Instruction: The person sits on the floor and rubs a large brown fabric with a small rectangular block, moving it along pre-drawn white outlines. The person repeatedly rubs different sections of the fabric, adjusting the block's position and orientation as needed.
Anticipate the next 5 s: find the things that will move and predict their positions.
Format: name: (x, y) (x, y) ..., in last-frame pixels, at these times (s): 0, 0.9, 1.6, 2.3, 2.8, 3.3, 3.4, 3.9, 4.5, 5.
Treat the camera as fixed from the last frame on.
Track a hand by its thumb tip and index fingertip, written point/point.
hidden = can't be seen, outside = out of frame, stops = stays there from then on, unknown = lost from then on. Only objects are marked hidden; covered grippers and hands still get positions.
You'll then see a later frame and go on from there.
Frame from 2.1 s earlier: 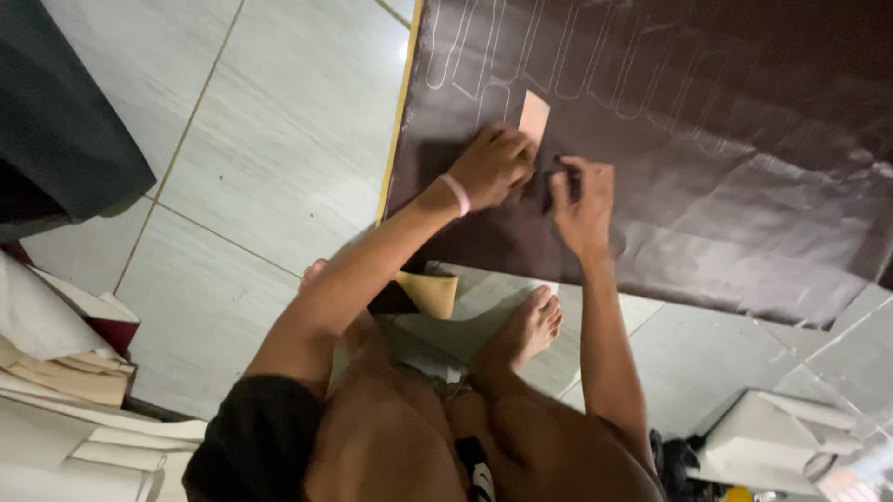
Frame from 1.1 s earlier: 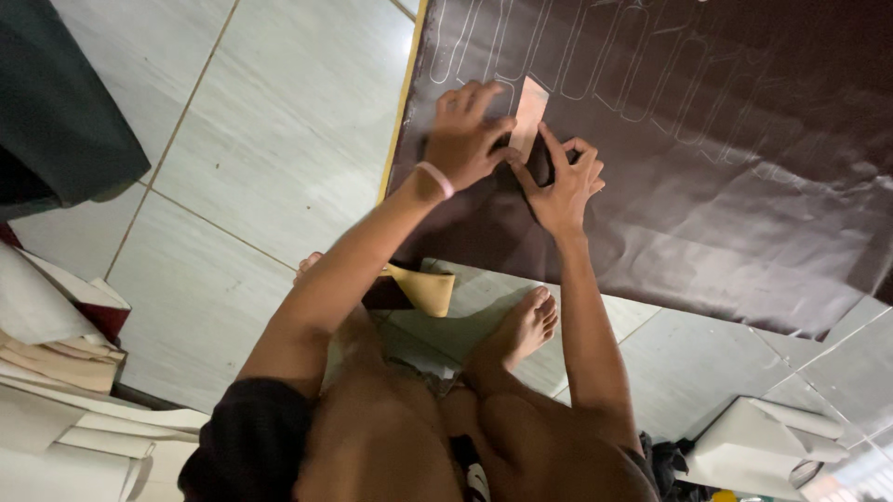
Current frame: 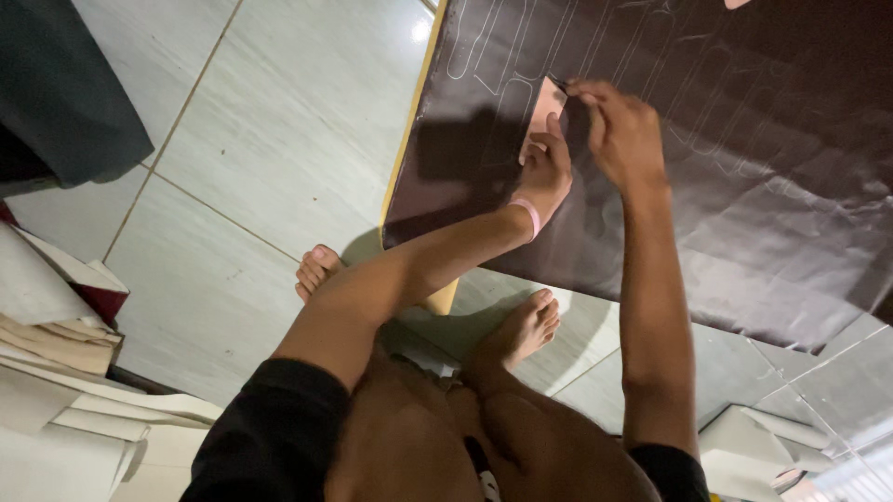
short pink template with rounded end: (737, 3) (737, 3) (737, 3) (737, 3) (737, 3) outside outside outside (439, 77) (423, 87)
thin marking pen: (562, 88) (557, 171) (545, 169) hidden hidden hidden hidden hidden hidden hidden
left hand: (529, 154)/(542, 132) (532, 138)/(531, 142) (539, 136)/(538, 145) (543, 168)/(556, 144) (536, 179)/(550, 156) (528, 205)/(544, 186) (513, 184)/(520, 166) (402, 90)/(401, 74) (398, 103)/(396, 90) (414, 121)/(413, 50)
right hand: (591, 97)/(578, 93) (572, 183)/(561, 175) (575, 197)/(554, 177) (636, 192)/(663, 173) (620, 220)/(647, 193) outside outside outside (422, 121)/(460, 66) (426, 132)/(443, 93)

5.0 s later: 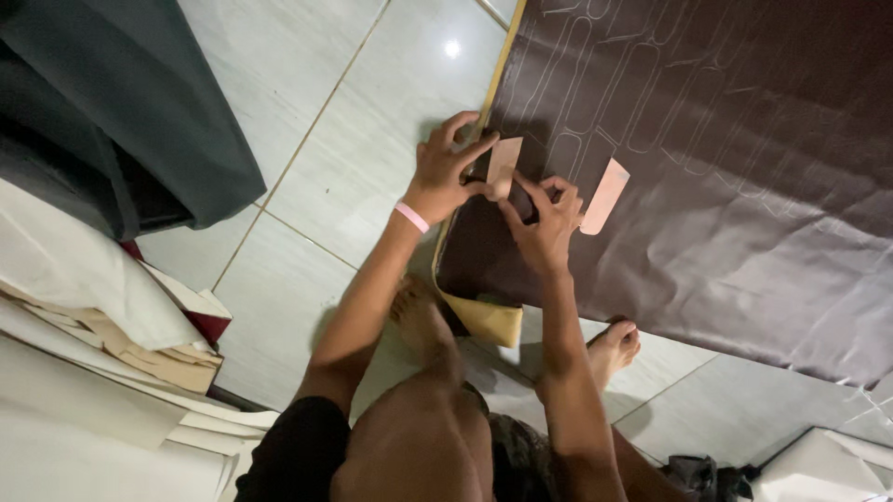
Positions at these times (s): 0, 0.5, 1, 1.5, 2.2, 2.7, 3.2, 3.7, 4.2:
short pink template with rounded end: (502, 167) (505, 160) (507, 158) (496, 160) (471, 162) (471, 160) (481, 151) (481, 158) (477, 161)
thin marking pen: hidden hidden hidden hidden hidden hidden hidden (463, 181) (492, 140)
left hand: (490, 195)/(498, 138) (484, 181)/(492, 155) (485, 182)/(491, 158) (479, 181)/(491, 168) (455, 175)/(460, 152) (456, 176)/(462, 154) (477, 178)/(484, 150) (480, 185)/(501, 160) (474, 180)/(500, 154)
right hand: (501, 205)/(520, 174) (497, 201)/(517, 174) (501, 199)/(522, 171) (559, 170)/(563, 159) (472, 190)/(507, 147) (475, 190)/(506, 146) (497, 179)/(526, 144) (484, 184)/(475, 181) (511, 151)/(496, 135)

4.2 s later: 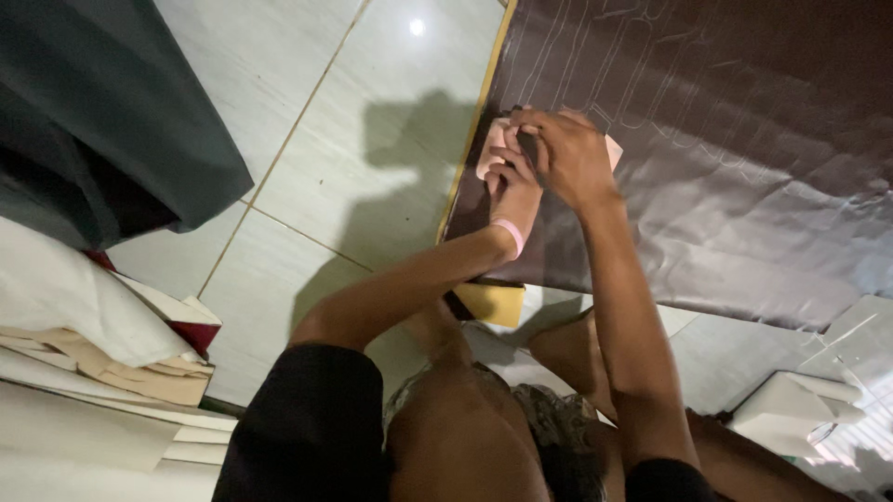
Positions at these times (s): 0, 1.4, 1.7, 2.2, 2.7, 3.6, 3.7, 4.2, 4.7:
short pink template with rounded end: (494, 145) (536, 154) (534, 155) (535, 152) (534, 149) (533, 151) (533, 151) (527, 148) (524, 147)
thin marking pen: (515, 123) hidden hidden hidden hidden hidden hidden hidden (549, 125)
left hand: (487, 165)/(509, 136) (522, 193)/(514, 187) (503, 171)/(511, 154) (501, 169)/(521, 157) (524, 174)/(523, 157) (518, 176)/(526, 146) (518, 174)/(523, 147) (519, 179)/(544, 156) (519, 176)/(536, 155)
right hand: (535, 132)/(519, 117) (561, 191)/(565, 179) (525, 196)/(546, 168) (525, 192)/(545, 168) (525, 191)/(544, 168) (524, 193)/(542, 171) (525, 194)/(542, 172) (563, 165)/(552, 156) (567, 149)/(556, 133)

